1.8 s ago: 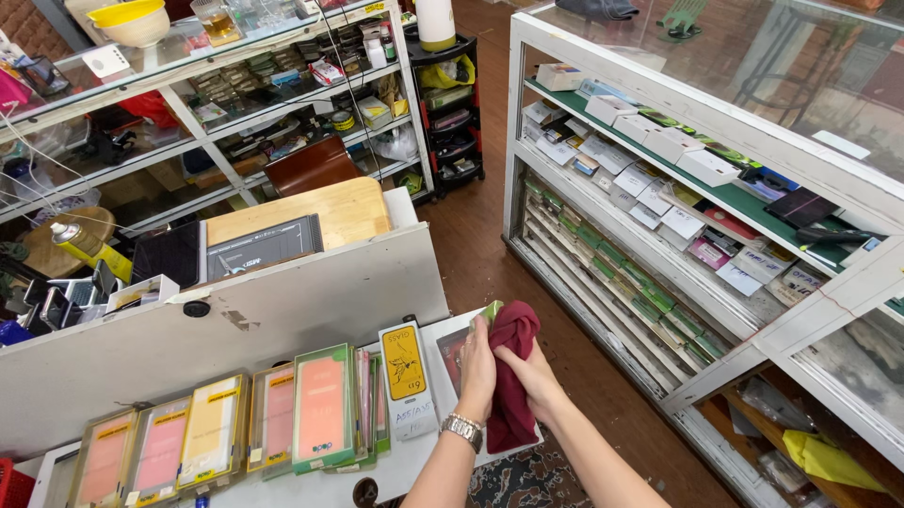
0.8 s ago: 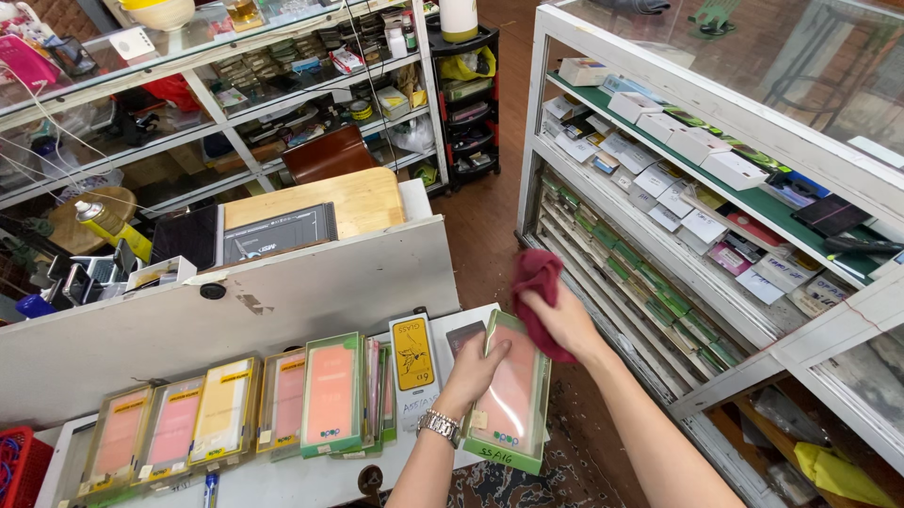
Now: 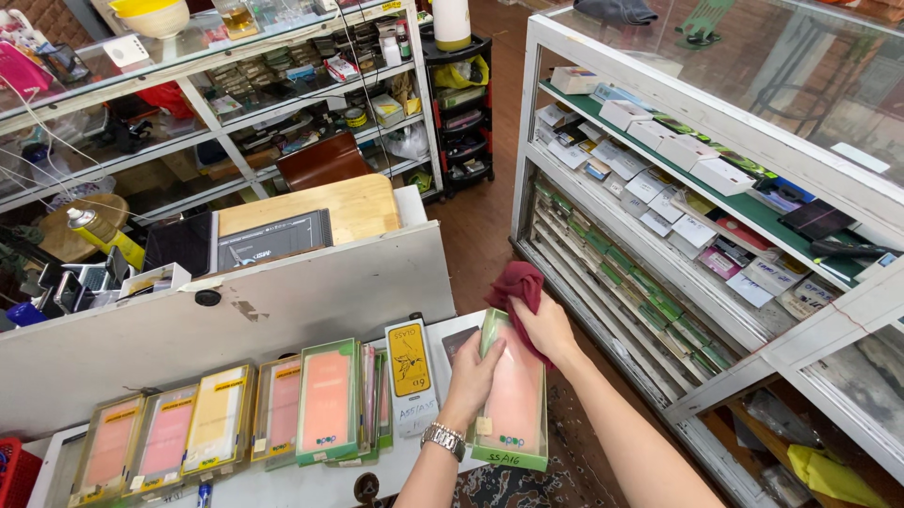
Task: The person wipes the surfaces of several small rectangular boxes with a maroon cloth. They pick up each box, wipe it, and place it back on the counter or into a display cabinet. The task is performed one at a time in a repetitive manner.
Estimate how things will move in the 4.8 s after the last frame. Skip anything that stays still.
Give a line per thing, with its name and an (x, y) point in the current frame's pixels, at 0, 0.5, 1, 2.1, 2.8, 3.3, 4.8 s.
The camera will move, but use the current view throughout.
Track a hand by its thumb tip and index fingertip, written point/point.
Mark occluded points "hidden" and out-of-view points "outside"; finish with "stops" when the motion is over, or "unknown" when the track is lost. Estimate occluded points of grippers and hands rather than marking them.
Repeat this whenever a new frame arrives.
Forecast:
maroon cloth: (517, 294) (487, 309) (523, 327) (537, 337) (525, 345) (531, 364) (518, 357)
green-edged clear box with pink phone case: (511, 392) (511, 381) (480, 363) (452, 343) (451, 344) (423, 331) (412, 355)
dark box with red artwork: (456, 347) (456, 347) (456, 347) (456, 347) (456, 347) (456, 347) (484, 340)
left hand: (503, 340)/(503, 343) (446, 316)/(484, 311) (432, 318)/(458, 315) (387, 325)/(418, 308) (383, 310)/(432, 289) (411, 337)/(393, 322) (487, 359)/(486, 370)
right hand: (515, 296)/(520, 289) (468, 332)/(471, 317) (520, 336)/(518, 325) (540, 317)/(539, 306) (525, 341)/(518, 324) (530, 334)/(536, 325) (515, 362)/(524, 353)

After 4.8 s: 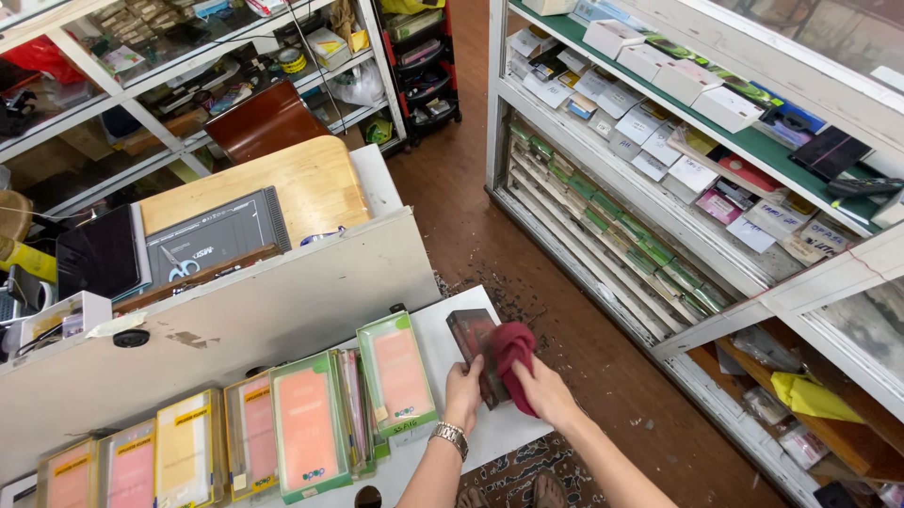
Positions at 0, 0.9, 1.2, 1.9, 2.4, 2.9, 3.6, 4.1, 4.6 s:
maroon cloth: (514, 356) (625, 332) (545, 331) (582, 348) (581, 357) (583, 359) (570, 305) (531, 315) (532, 330)
dark box with red artwork: (477, 353) (558, 354) (540, 384) (573, 445) (578, 485) (585, 500) (593, 472) (568, 487) (543, 494)
left hand: (479, 358)/(480, 368) (491, 317)/(508, 322) (490, 331)/(504, 326) (489, 345)/(490, 324) (483, 354)/(483, 320) (484, 355)/(483, 320) (540, 396)/(521, 357) (493, 384)/(492, 350) (487, 380)/(479, 343)
right hand: (513, 363)/(519, 348) (643, 327)/(633, 304) (547, 337)/(569, 305) (605, 329)/(578, 319) (606, 338)/(577, 326) (610, 342)/(583, 328) (561, 318)/(582, 282) (533, 310)/(544, 284) (531, 320)/(546, 280)

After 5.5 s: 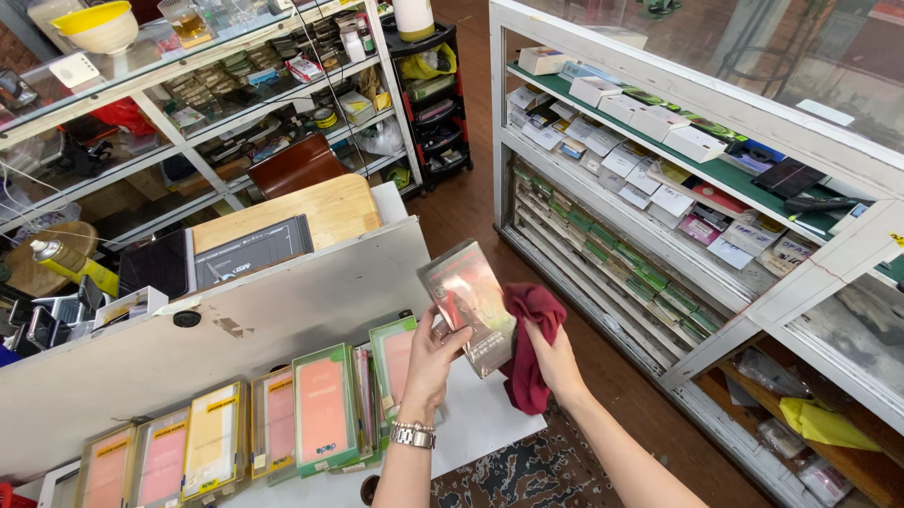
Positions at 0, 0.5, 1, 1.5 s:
maroon cloth: (533, 336) (490, 318) (530, 332) (554, 302)
dark box with red artwork: (470, 308) (450, 287) (457, 324) (490, 333)
left hand: (468, 330)/(452, 299) (467, 337)/(455, 312) (455, 337)/(452, 326) (465, 341)/(471, 336)
right hand: (529, 321)/(529, 314) (466, 344)/(463, 293) (519, 344)/(519, 334) (567, 285)/(559, 276)

